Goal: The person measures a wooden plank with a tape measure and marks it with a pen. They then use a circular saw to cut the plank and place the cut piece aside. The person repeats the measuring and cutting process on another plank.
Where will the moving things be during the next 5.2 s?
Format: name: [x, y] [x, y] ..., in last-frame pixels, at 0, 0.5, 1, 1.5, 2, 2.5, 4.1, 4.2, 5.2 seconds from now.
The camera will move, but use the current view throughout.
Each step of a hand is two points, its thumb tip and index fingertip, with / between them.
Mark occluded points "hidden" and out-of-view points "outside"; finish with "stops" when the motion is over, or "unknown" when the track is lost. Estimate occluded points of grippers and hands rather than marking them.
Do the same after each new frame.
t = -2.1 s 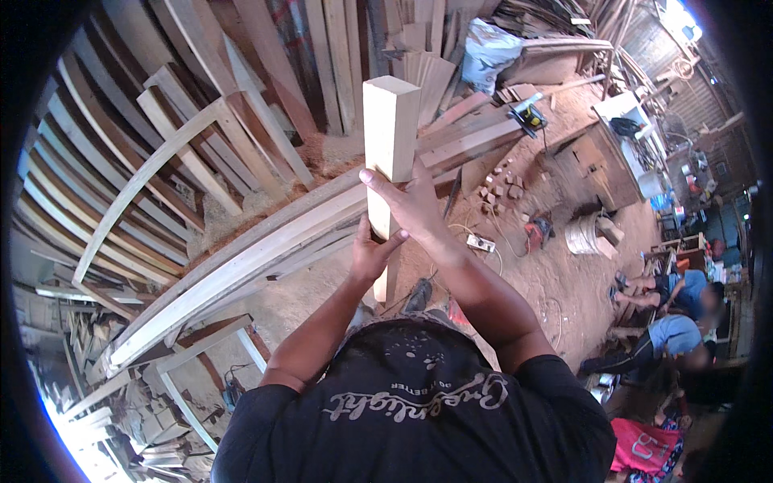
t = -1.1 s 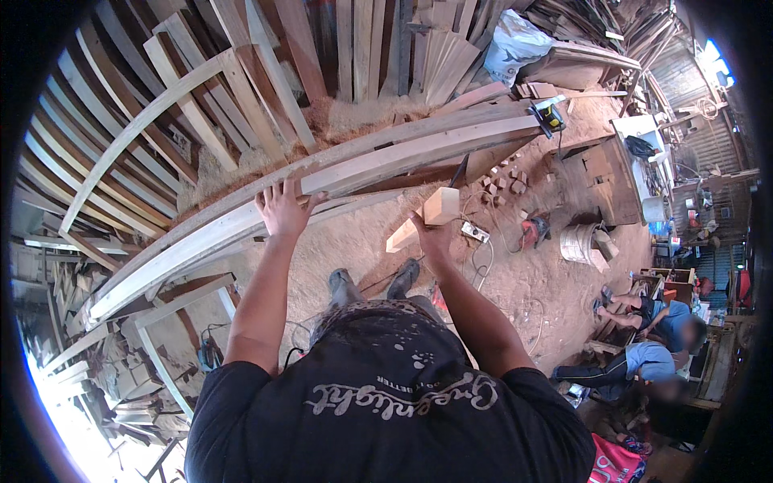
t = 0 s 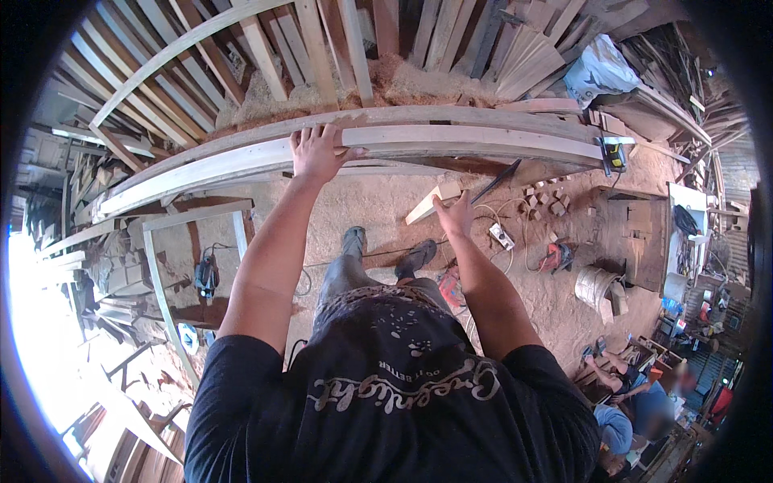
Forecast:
left hand: [360, 153]/[332, 127] [359, 148]/[331, 117] [356, 147]/[325, 118] [361, 145]/[331, 116] [362, 143]/[331, 117] [361, 145]/[331, 115] [349, 146]/[326, 124] [349, 145]/[327, 121] [353, 140]/[329, 115]
right hand: [432, 197]/[464, 188] [437, 197]/[464, 186] [427, 199]/[457, 185] [430, 201]/[463, 183] [429, 205]/[458, 190] [428, 204]/[460, 188] [429, 210]/[456, 191] stops

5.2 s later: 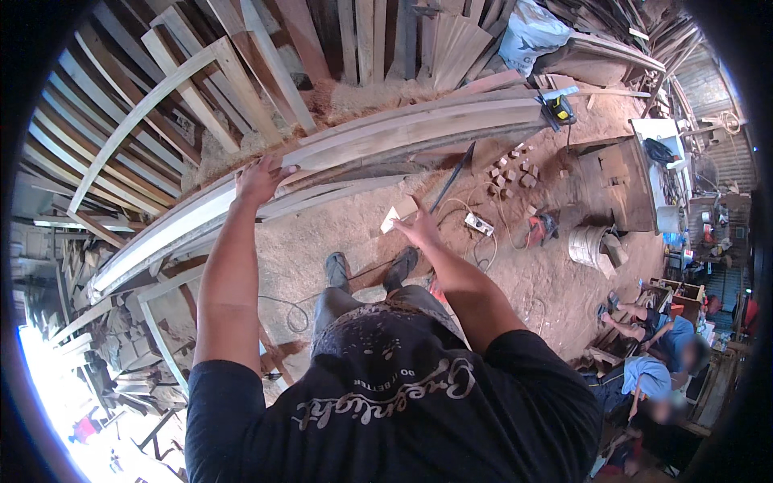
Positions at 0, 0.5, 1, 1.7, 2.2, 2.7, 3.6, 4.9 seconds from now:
left hand: [295, 171]/[270, 154] [299, 165]/[283, 151] [313, 169]/[288, 153] stops
right hand: [391, 221]/[409, 194] [397, 220]/[415, 201] [403, 210]/[421, 192] [396, 202]/[413, 197] [398, 199]/[414, 195] [397, 201]/[411, 197] [396, 208]/[417, 200] [409, 218]/[424, 213]

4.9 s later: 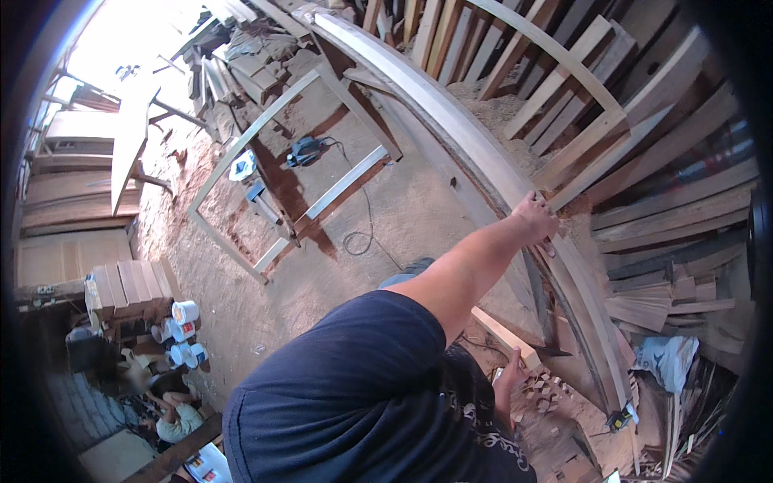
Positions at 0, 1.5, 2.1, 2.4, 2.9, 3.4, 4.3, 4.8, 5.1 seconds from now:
short pale wooden beam: [506, 337] [507, 343] [524, 356] [530, 363] [531, 373] [547, 371] [534, 287] [536, 278] [525, 267]
left hand: [549, 259]/[552, 224] [541, 258]/[552, 226] [537, 253]/[542, 218] [539, 250]/[545, 213] [536, 238]/[550, 204] [501, 347]/[538, 324] [517, 283]/[520, 284] [543, 275]/[529, 274] [543, 270]/[533, 258]
right hand: [516, 346]/[519, 353] [518, 356]/[527, 364] [527, 362]/[535, 366] [535, 364]/[542, 369] [537, 375]/[544, 383] [550, 364]/[567, 369] [559, 397]/[559, 391] [612, 413]/[612, 414] [615, 408]/[611, 409]

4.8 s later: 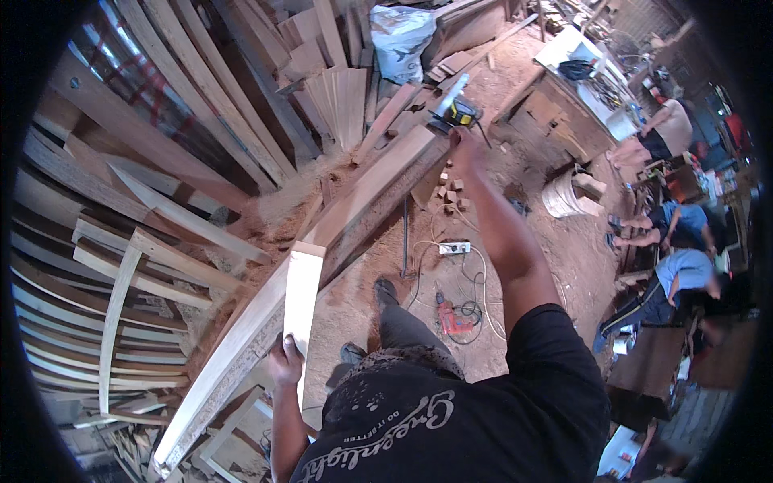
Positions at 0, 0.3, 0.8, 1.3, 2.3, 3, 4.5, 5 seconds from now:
short pale wooden beam: [298, 320] [288, 337] [248, 322] [251, 316] stops
metal try square: [448, 99] [449, 105] [446, 103] [442, 86] [247, 274] [277, 293] stops
black pen: hidden hidden hidden [453, 103] [305, 325] [358, 239] [324, 228] [325, 228]
left hand: [285, 333]/[294, 334] [277, 343]/[275, 342] [255, 312]/[239, 305] [274, 325]/[245, 307] [252, 295]/[254, 287] [266, 306]/[257, 323] [273, 306]/[260, 324] [273, 304]/[260, 324]
right hand: [453, 134]/[455, 130] [449, 125]/[452, 128] [449, 133]/[451, 117] [449, 113]/[457, 104] [316, 319]/[293, 302] [335, 235]/[332, 234] [312, 257]/[313, 249] [310, 257]/[314, 248]

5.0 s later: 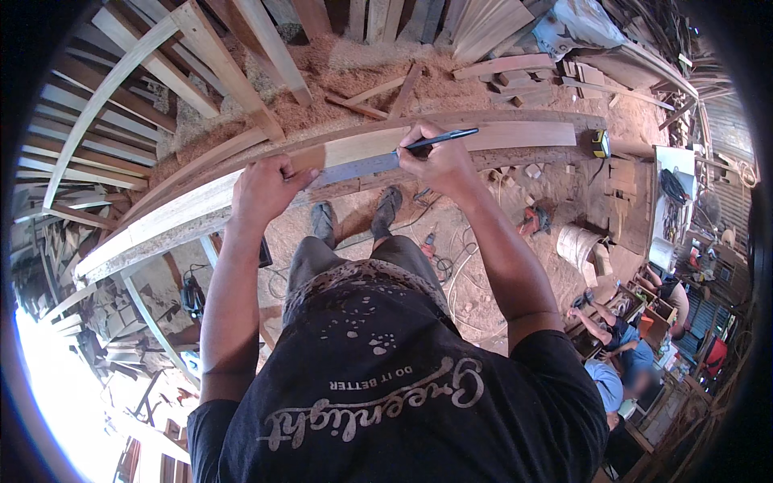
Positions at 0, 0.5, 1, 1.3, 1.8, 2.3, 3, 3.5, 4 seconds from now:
metal try square: [338, 174] [336, 174] [334, 174] [334, 174] [333, 174] [326, 144] [367, 113] stops
black pen: [438, 139] [440, 134] [432, 136] [431, 135] [430, 135] [382, 214] [396, 183] [453, 178] [412, 149]
left hand: [316, 174]/[284, 185] [317, 174]/[285, 181] [316, 175]/[284, 183] [317, 174]/[283, 184] [317, 175]/[284, 185] [329, 170]/[325, 180] [348, 183]/[370, 166] stops
right hand: [400, 155]/[409, 148] [396, 151]/[405, 145] [395, 154]/[403, 147] [394, 154]/[401, 147] [393, 154]/[401, 144] [362, 224]/[366, 199] [378, 176]/[371, 169] [433, 159]/[424, 154] [395, 143]/[395, 133]

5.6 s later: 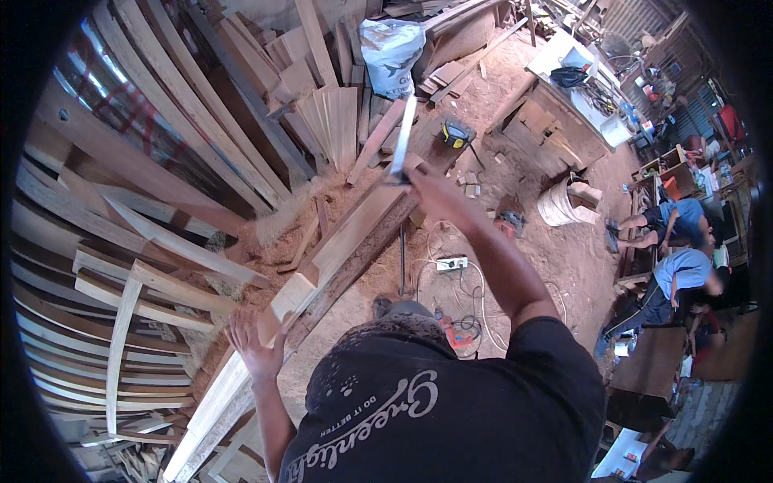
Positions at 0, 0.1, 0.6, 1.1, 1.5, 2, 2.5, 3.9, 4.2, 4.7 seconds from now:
short pale wooden beam: [248, 344] [251, 342] [255, 340] [255, 341] [253, 346] [252, 348] [249, 349] [249, 356] [235, 381] [225, 390]
long pale wooden plank: [332, 252] [332, 252] [332, 252] [332, 252] [332, 252] [332, 252] [195, 435] [201, 436] [191, 443] [286, 298]
metal try square: [401, 147] [434, 132] [447, 124] stops
left hand: [286, 329]/[256, 309] [287, 333]/[254, 314] [290, 332]/[255, 316] [290, 333]/[256, 314] [288, 335]/[256, 314] [262, 364]/[239, 350] [268, 352]/[244, 335] [254, 367]/[237, 352] [239, 392]/[224, 381] [231, 414]/[208, 394]
right hand: [411, 190]/[408, 171] [432, 164]/[431, 151] [445, 155]/[450, 150] [454, 148]/[453, 138] [447, 179]/[450, 170] [417, 312]/[425, 313] [362, 251]/[338, 215] [358, 257]/[341, 221] [332, 291]/[314, 258] [291, 346]/[282, 319]

